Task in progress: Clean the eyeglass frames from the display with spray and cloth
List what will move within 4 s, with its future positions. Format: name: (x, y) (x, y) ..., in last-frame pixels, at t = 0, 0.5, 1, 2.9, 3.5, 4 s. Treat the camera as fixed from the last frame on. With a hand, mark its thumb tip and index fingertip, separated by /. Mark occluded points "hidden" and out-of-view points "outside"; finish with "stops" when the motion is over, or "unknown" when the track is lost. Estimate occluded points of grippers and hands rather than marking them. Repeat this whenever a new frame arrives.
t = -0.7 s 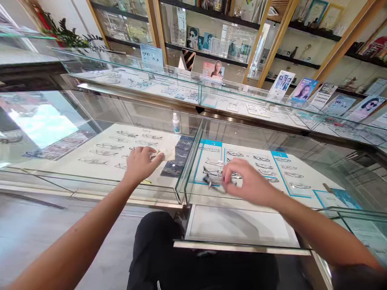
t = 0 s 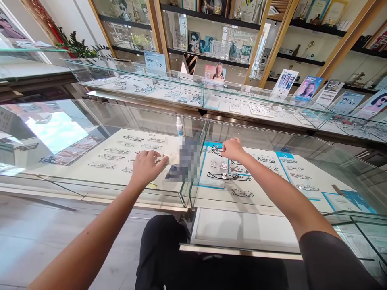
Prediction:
thin metal eyeglasses: hidden hidden hidden (217, 167) (209, 225) (226, 148)
right hand: (223, 153)/(224, 154) (225, 157)/(226, 158) (212, 203)/(205, 200) (207, 175)/(210, 163) (220, 243)/(216, 219) (221, 138)/(219, 144)

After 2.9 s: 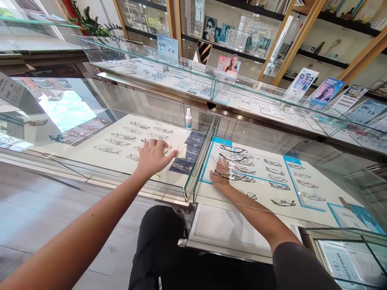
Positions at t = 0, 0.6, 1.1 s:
thin metal eyeglasses: (223, 164) (215, 230) (236, 147)
right hand: (212, 171)/(215, 160) (228, 254)/(221, 222) (233, 136)/(229, 142)

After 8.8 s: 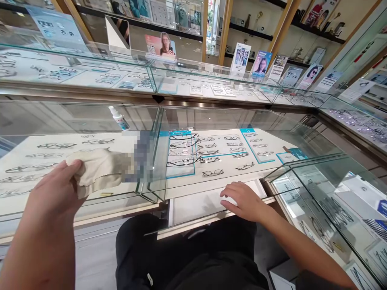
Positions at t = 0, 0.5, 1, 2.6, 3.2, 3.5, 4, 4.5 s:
small white spray bottle: (119, 118) (119, 118) (119, 118) (126, 112) (182, 154) (168, 120) (163, 112) (152, 110)
beige cleaning cloth: (100, 170) (123, 174) (98, 178) (87, 174) stops
wire-rimmed eyeglasses with dark temple tips: (182, 163) (182, 163) (182, 163) (182, 163) (187, 160) (190, 129) (184, 116) (172, 110)
white drawer with gold edge: (212, 209) (212, 209) (212, 209) (204, 189) (203, 183) (203, 183) hidden hidden
left hand: (93, 167)/(78, 166) (108, 165)/(101, 164) (95, 172)/(78, 165) (143, 120)/(138, 120) (184, 162)/(182, 162) (186, 131)/(183, 134) (184, 115)/(180, 119) (169, 109)/(168, 112)
right hand: (222, 203)/(223, 200) (222, 186)/(222, 188) (225, 179)/(224, 180) (222, 177)/(230, 163) (227, 176)/(228, 160) (214, 152)/(217, 150) (184, 113)/(189, 120) (194, 115)/(196, 121)

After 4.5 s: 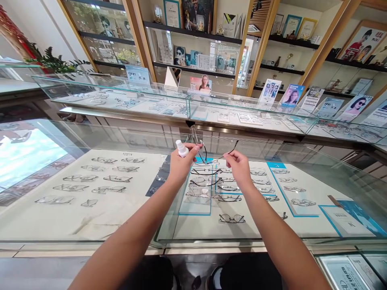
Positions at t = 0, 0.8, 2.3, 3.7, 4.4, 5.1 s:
small white spray bottle: (183, 151) (193, 161) (196, 157) (197, 163) (210, 169) (166, 142)
wire-rimmed eyeglasses with dark temple tips: (203, 147) (209, 151) (212, 155) (209, 161) (221, 154) (227, 151)
left hand: (200, 147)/(198, 149) (207, 153)/(206, 154) (214, 160)/(210, 164) (201, 151)/(198, 171) (214, 162)/(203, 180) (172, 147)/(170, 144)
right hand: (224, 154)/(224, 159) (208, 171)/(206, 151) (208, 166)/(208, 161) (208, 167)/(205, 174) (221, 155)/(215, 159) (231, 150)/(227, 155)

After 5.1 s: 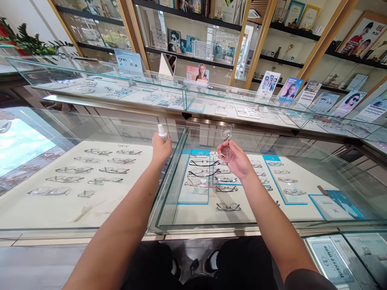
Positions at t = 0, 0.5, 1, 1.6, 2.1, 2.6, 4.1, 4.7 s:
beige cleaning cloth: (100, 209) (100, 209) (100, 209) (105, 214) (94, 221) (187, 174) (214, 150) (217, 148)
wire-rimmed eyeglasses with dark temple tips: (225, 143) (225, 143) (226, 146) (221, 150) (222, 146) (226, 144) (217, 148) (216, 150)
left hand: (169, 139)/(167, 136) (166, 145)/(161, 137) (135, 161)/(135, 160) (117, 193)/(106, 192) (113, 192)/(100, 191) (188, 143)/(183, 144) (211, 140)/(210, 142) (213, 140)/(215, 149)
right hand: (229, 142)/(225, 146) (229, 142)/(224, 146) (229, 144)/(226, 148) (223, 150)/(220, 154) (225, 148)/(220, 152) (230, 144)/(224, 147) (217, 150)/(215, 157) (212, 154)/(213, 162)

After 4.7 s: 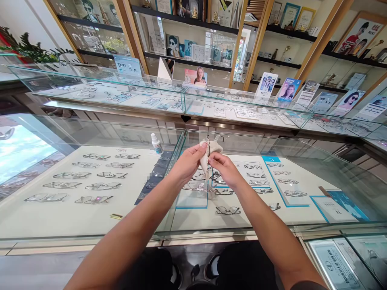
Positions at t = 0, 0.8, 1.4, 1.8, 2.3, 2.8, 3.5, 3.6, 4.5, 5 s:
beige cleaning cloth: (209, 153) (208, 154) (207, 152) (210, 151) (215, 171) (211, 172) (214, 166) (215, 163) (213, 165) (217, 160)
wire-rimmed eyeglasses with dark temple tips: (212, 153) (207, 160) (207, 158) (225, 140) (218, 144) (217, 147) (221, 144) (221, 145) (220, 147) (221, 144)
left hand: (209, 143)/(211, 152) (207, 141)/(207, 154) (206, 142)/(205, 151) (207, 142)/(210, 148) (219, 153)/(217, 165) (223, 162)/(220, 160) (225, 159)/(223, 157) (223, 157)/(221, 156) (218, 152)/(220, 155) (221, 161)/(221, 154)
right hand: (208, 157)/(209, 165) (206, 160)/(203, 167) (206, 159)/(203, 167) (228, 143)/(221, 148) (221, 148)/(214, 151) (219, 148)/(212, 152) (222, 146)/(216, 148) (220, 148)/(213, 149) (218, 151)/(215, 153) (220, 149)/(220, 150)

